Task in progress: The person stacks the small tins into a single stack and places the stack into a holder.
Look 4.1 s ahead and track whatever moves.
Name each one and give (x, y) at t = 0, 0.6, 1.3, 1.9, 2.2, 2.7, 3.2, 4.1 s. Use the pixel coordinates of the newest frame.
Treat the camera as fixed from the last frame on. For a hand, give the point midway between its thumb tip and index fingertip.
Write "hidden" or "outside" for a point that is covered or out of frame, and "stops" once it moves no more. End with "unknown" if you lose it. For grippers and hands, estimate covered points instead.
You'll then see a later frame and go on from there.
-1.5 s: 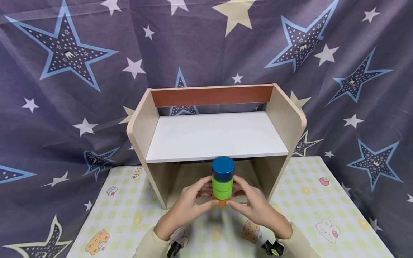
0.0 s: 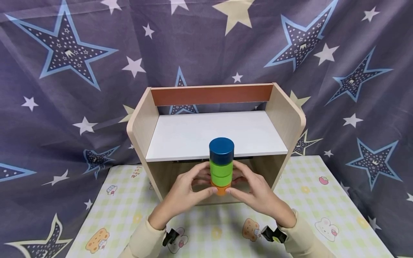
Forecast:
stack of small blue, green and orange tins: (221, 167) (222, 158) (221, 146) (221, 136) (221, 133) (221, 130) (220, 128) (218, 119)
left hand: (211, 176) (210, 168) (209, 157) (208, 148) (208, 144) (208, 142) (207, 140) (205, 138)
right hand: (222, 175) (222, 168) (223, 157) (222, 148) (222, 145) (221, 142) (220, 140) (223, 138)

